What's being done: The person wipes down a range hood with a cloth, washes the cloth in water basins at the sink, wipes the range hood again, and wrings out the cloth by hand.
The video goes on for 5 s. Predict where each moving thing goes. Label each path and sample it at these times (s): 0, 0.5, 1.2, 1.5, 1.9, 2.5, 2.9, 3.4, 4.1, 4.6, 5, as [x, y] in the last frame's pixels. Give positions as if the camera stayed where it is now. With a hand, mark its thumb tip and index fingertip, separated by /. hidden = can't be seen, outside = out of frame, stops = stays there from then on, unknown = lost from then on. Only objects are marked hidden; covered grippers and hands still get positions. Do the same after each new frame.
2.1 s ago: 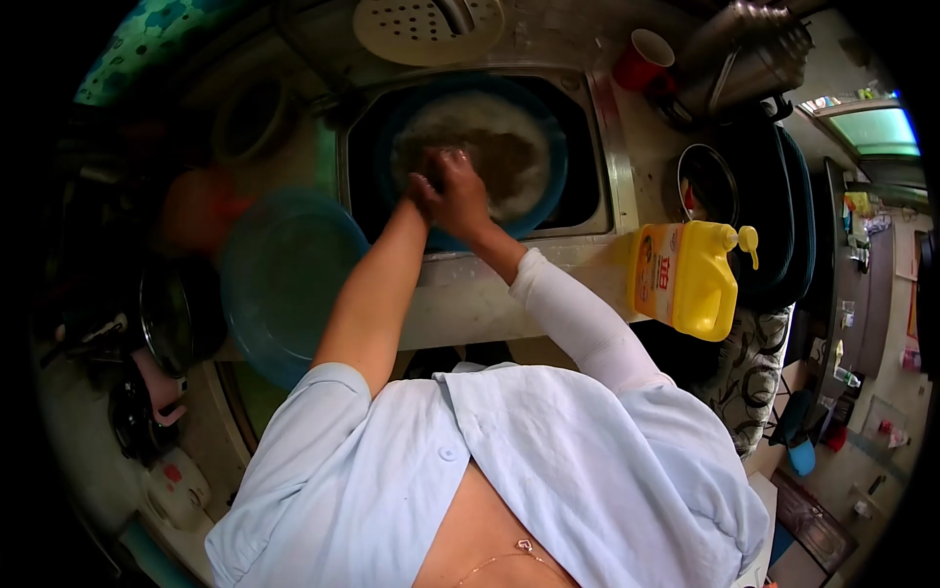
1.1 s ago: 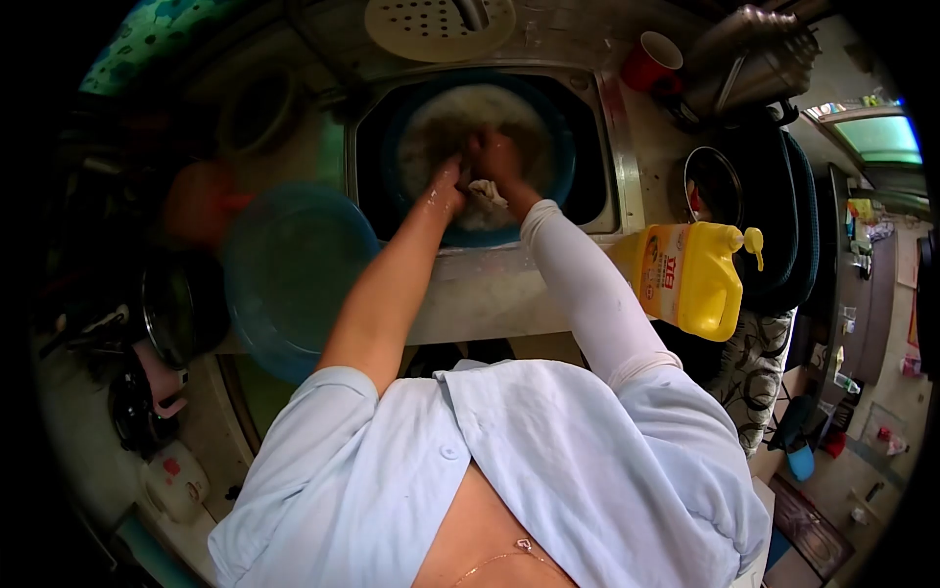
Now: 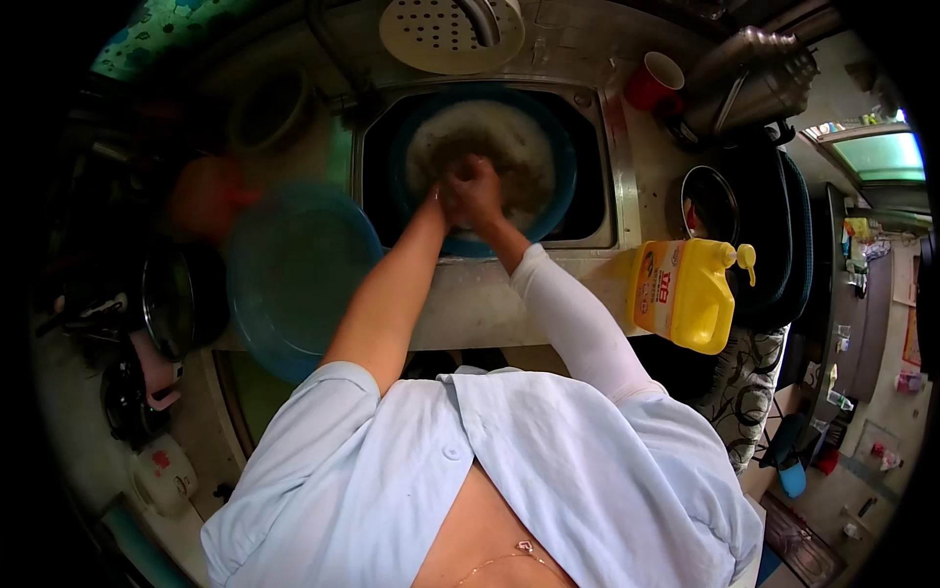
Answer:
brownish-gray cleaning cloth: [461, 179] [478, 178] [302, 262] [296, 270] [274, 287] [264, 292] [306, 275] [274, 288] [290, 286] [306, 270] [275, 300]
left hand: [463, 163]/[479, 170] [468, 151]/[488, 155] [311, 275]/[285, 256] [284, 272]/[274, 257] [278, 263]/[296, 255] [268, 265]/[283, 252] [268, 269]/[277, 257] [287, 272]/[284, 267] [270, 271]/[299, 261] [283, 266]/[289, 255] [284, 272]/[302, 263]
right hand: [453, 175]/[460, 163] [475, 131]/[477, 136] [316, 277]/[295, 259] [293, 264]/[291, 231] [255, 308]/[259, 289] [244, 316]/[245, 301] [300, 250]/[307, 232] [266, 292]/[269, 277] [270, 286]/[273, 271] [308, 252]/[308, 235] [247, 321]/[248, 299]

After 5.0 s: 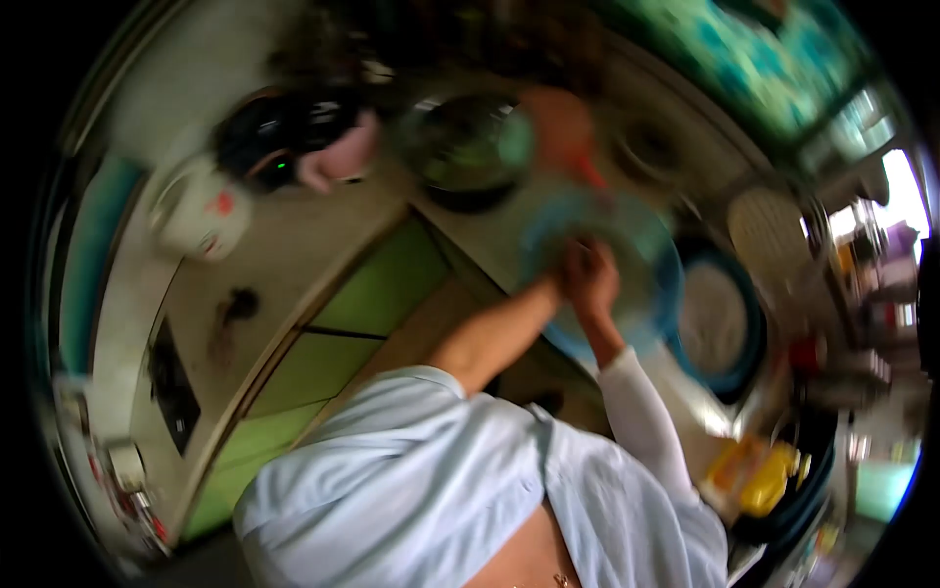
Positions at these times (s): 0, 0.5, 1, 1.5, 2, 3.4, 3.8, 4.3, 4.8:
brownish-gray cleaning cloth: [580, 257] [584, 261] [589, 265] [577, 260] [574, 261] [588, 260] [583, 258] [642, 245] [624, 252]
left hand: [590, 248]/[603, 258] [575, 239]/[580, 239] [568, 241]/[578, 242] [584, 244]/[593, 248] [564, 232]/[571, 238] [564, 250]/[568, 236] [573, 247]/[575, 233] [626, 233]/[644, 252] [618, 238]/[628, 244]
right hand: [576, 248]/[587, 237] [585, 251]/[584, 244] [599, 244]/[604, 235] [572, 249]/[576, 247] [563, 257]/[568, 244] [599, 270]/[612, 240] [598, 274]/[601, 271] [644, 245]/[640, 240] [617, 289]/[619, 268]

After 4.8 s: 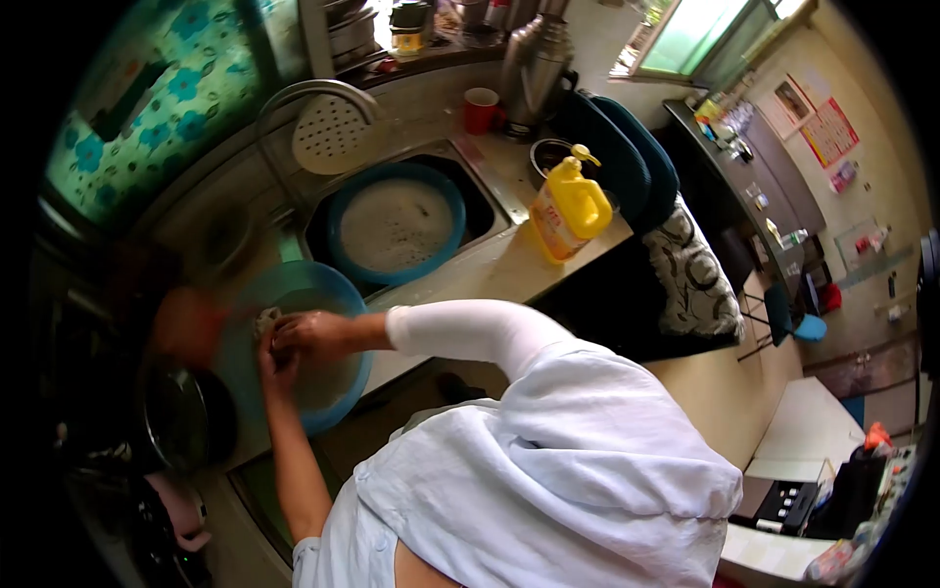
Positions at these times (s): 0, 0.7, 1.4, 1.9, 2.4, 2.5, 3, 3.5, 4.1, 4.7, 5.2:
brownish-gray cleaning cloth: [273, 332] [280, 341] [290, 324] [301, 318] [290, 308] [285, 304] [233, 321] [261, 466] outside outside [266, 567]
left hand: [266, 328]/[275, 317] [293, 356]/[293, 354] [292, 324]/[286, 304] [310, 326]/[310, 322] [299, 311]/[288, 294] [291, 310]/[284, 292] [251, 311]/[245, 307] [251, 443]/[245, 429] outside outside [262, 568]/[247, 548]
right hand: [296, 357]/[279, 348] [290, 342]/[275, 342] [291, 331]/[289, 314] [307, 314]/[300, 308] [288, 320]/[294, 313] [284, 322]/[289, 312] [301, 313]/[292, 285] [243, 419]/[240, 420] outside outside [281, 578]/[256, 554]

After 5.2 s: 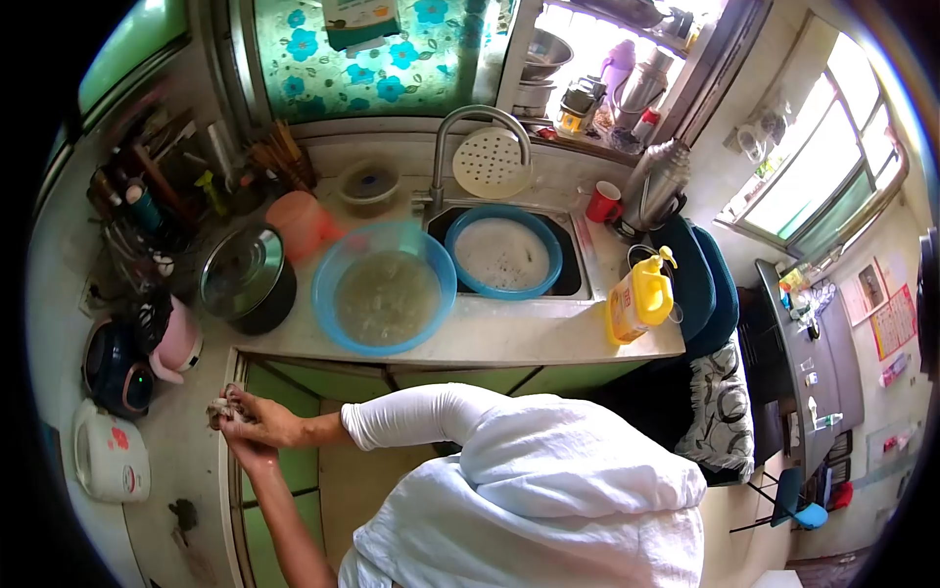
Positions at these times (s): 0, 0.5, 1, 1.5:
brownish-gray cleaning cloth: [229, 413] [298, 313] [325, 298] [227, 345]
left hand: [222, 414]/[225, 390] [263, 312]/[276, 300] [298, 295]/[317, 294] [224, 416]/[206, 406]
right hand: [237, 426]/[231, 395] [299, 294]/[288, 292] [335, 294]/[327, 279] [216, 324]/[210, 330]

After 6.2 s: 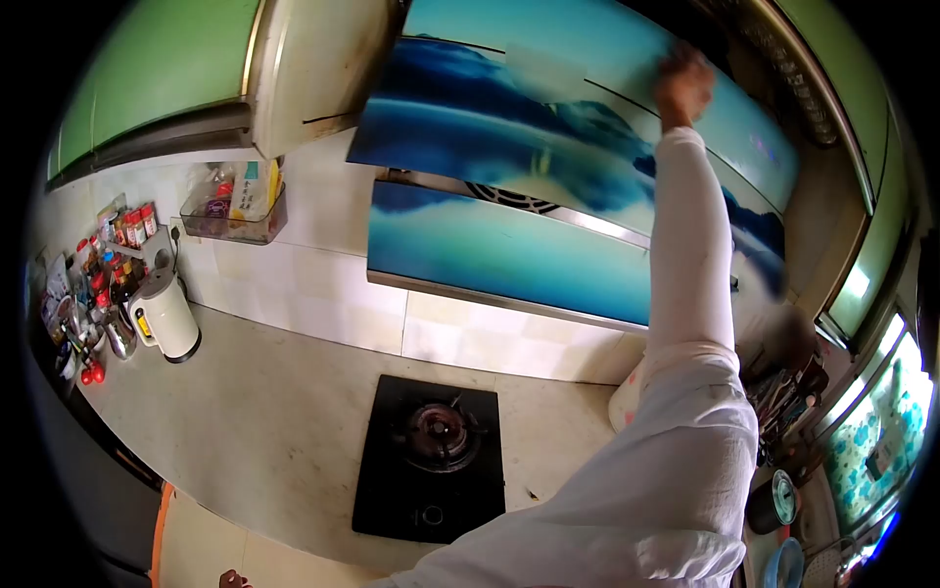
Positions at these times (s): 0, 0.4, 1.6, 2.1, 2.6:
brownish-gray cleaning cloth: [677, 68] [498, 9] hidden [784, 204] [792, 204]
left hand: [233, 574]/[230, 569] [238, 551]/[236, 548] unknown
right hand: [658, 50]/[672, 41] outside unknown

